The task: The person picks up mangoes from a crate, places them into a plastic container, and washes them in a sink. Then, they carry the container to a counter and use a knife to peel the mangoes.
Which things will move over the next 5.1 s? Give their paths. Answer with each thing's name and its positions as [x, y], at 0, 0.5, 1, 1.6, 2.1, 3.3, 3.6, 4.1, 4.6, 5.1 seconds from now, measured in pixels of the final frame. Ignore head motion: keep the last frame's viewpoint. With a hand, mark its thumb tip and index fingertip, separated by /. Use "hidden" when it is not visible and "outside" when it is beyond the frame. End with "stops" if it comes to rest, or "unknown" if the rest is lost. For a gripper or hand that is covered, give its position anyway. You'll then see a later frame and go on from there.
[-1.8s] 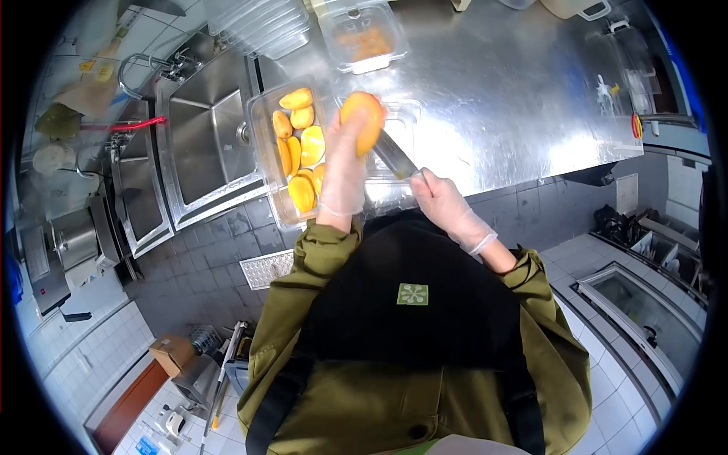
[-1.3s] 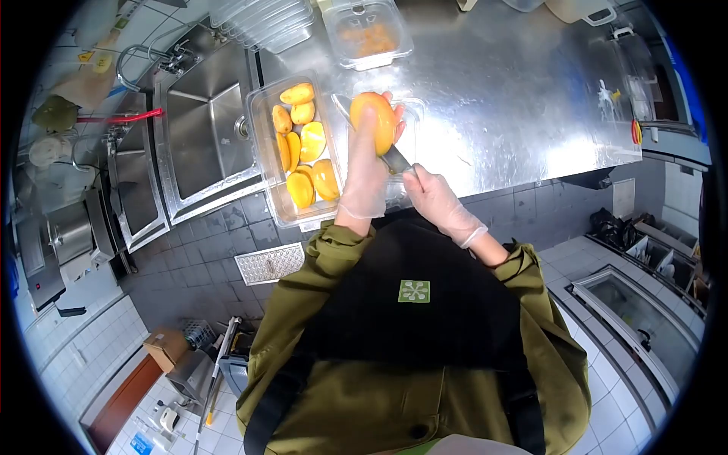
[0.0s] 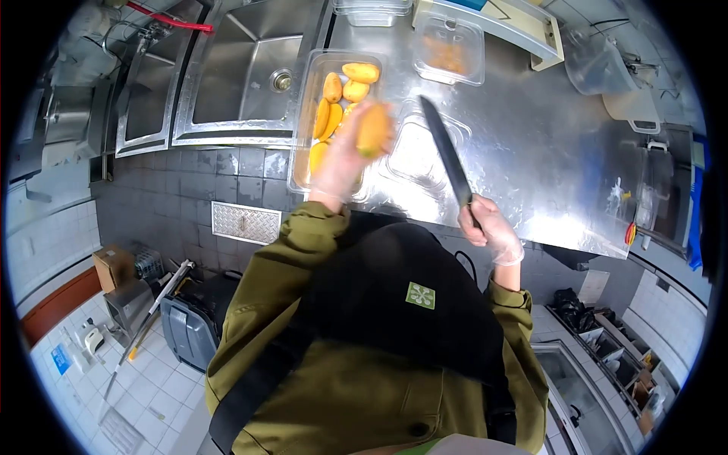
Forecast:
large kitchen knife: [450, 163] [458, 159] [459, 161] [498, 143] [511, 126] [470, 132] [461, 148] [447, 163] [442, 169] [425, 175]
yellow mango: [372, 130] [357, 126] stops
yellow mango: [361, 72] [361, 72] [363, 73] [403, 109] [462, 150] [452, 134] [446, 133] [447, 133] [444, 136] [438, 151]
left hand: [371, 111]/[387, 110] [333, 118]/[325, 97] [364, 94]/[353, 67] [407, 102]/[407, 87] [475, 154]/[467, 121] [458, 120]/[449, 104] [453, 119]/[451, 112] [446, 112]/[450, 113] [419, 108]/[452, 118] [440, 125]/[462, 144]
right hand: [468, 200]/[468, 222] [474, 201]/[461, 220] [473, 202]/[458, 222] [496, 187]/[474, 200] [505, 168]/[482, 161] [479, 178]/[481, 183] [468, 184]/[474, 187] [450, 191]/[458, 193] [451, 191]/[448, 208] [453, 207]/[454, 229]

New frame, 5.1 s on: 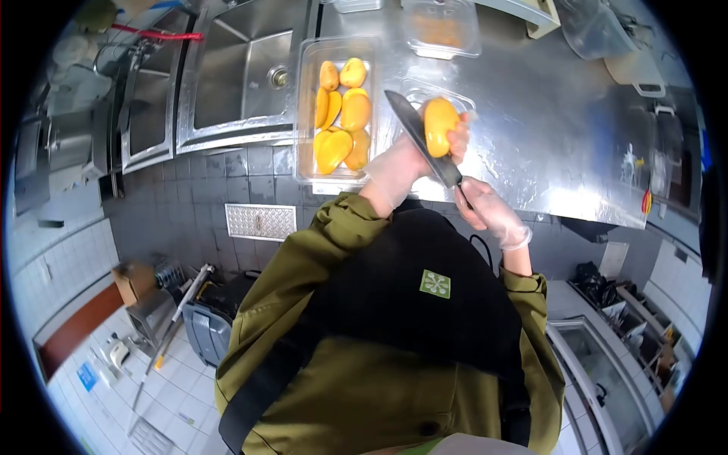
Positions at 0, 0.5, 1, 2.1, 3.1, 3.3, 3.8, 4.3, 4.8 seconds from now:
large kitchen knife: [430, 151] [482, 149] [468, 149] [502, 92] [459, 93] [464, 111] [459, 117] [471, 129] [463, 126]
yellow mango: [440, 125] [340, 84] [351, 73] [357, 80] stops
yellow mango: [353, 73] [353, 73] [353, 73] [454, 128] [451, 127] [443, 116] [460, 120] [446, 98] [452, 104]
left hand: [439, 99]/[464, 116] [355, 81]/[352, 77] [367, 75]/[342, 67] [472, 150]/[467, 111] [469, 131]/[460, 110] [463, 118]/[451, 101] [476, 132]/[477, 117] [448, 91]/[444, 81] [456, 96]/[455, 88]
right hand: [463, 182]/[466, 206] [498, 188]/[488, 210] [488, 186]/[478, 209] [492, 138]/[476, 143] [487, 148]/[492, 150] [499, 162]/[504, 162] [493, 167]/[498, 170] [488, 163]/[487, 170] [474, 156]/[477, 160]

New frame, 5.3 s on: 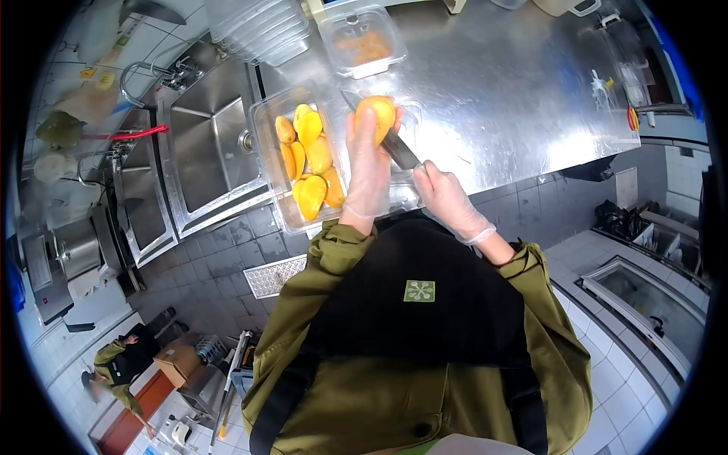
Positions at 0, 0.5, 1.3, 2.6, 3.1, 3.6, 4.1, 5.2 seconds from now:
large kitchen knife: [395, 146] [396, 151] [388, 146] [379, 149] [370, 161] [426, 144] stops
yellow mango: [375, 118] [380, 117] [384, 132] [386, 136] [385, 134] [304, 142] [315, 134] [315, 134]
left hand: [367, 109]/[372, 101] [374, 106]/[382, 97] [342, 118]/[379, 105] [370, 109]/[392, 112] [376, 110]/[391, 115] [297, 127]/[303, 114] [281, 126]/[279, 118] [296, 129]/[291, 121]
right hand: [417, 174]/[423, 175] [418, 173]/[424, 177] [415, 162]/[423, 188] [414, 165]/[427, 193] [409, 178]/[420, 204] [453, 170]/[452, 198] stops

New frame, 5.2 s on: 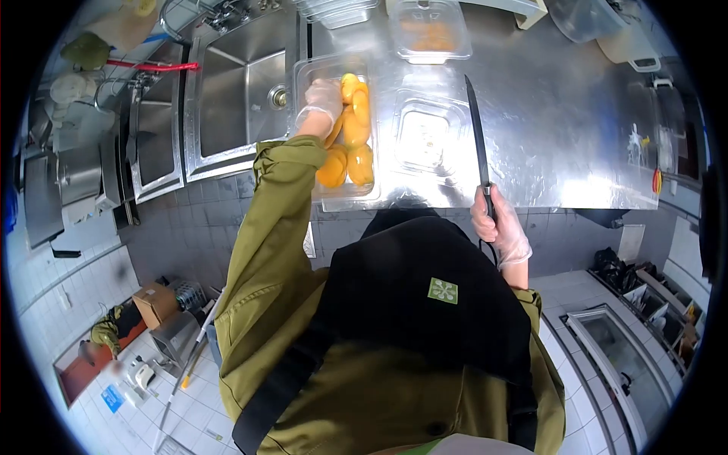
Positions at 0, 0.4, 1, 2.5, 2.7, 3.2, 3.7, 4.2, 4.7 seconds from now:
large kitchen knife: [480, 148] [491, 145] [487, 119] [458, 108] [450, 129] [446, 145] [442, 150] [443, 150] [428, 176]
yellow mango: [321, 85] [321, 81] [436, 147] [433, 135] [408, 105] [427, 116] [434, 111] [435, 120] [436, 139]
left hand: [338, 97]/[334, 88] [338, 97]/[327, 72] [447, 157]/[434, 128] [436, 130]/[417, 104] [411, 100]/[401, 78] [423, 98]/[431, 95] [426, 98]/[438, 94] [407, 93]/[446, 94] [428, 113]/[458, 116]
right hand: [496, 184]/[484, 208] [501, 179]/[485, 199] [488, 154]/[464, 167] [472, 161]/[470, 166] [468, 175]/[467, 178] [459, 174]/[465, 174] [457, 181]/[464, 180] [463, 176]/[461, 200] [464, 194]/[469, 212]

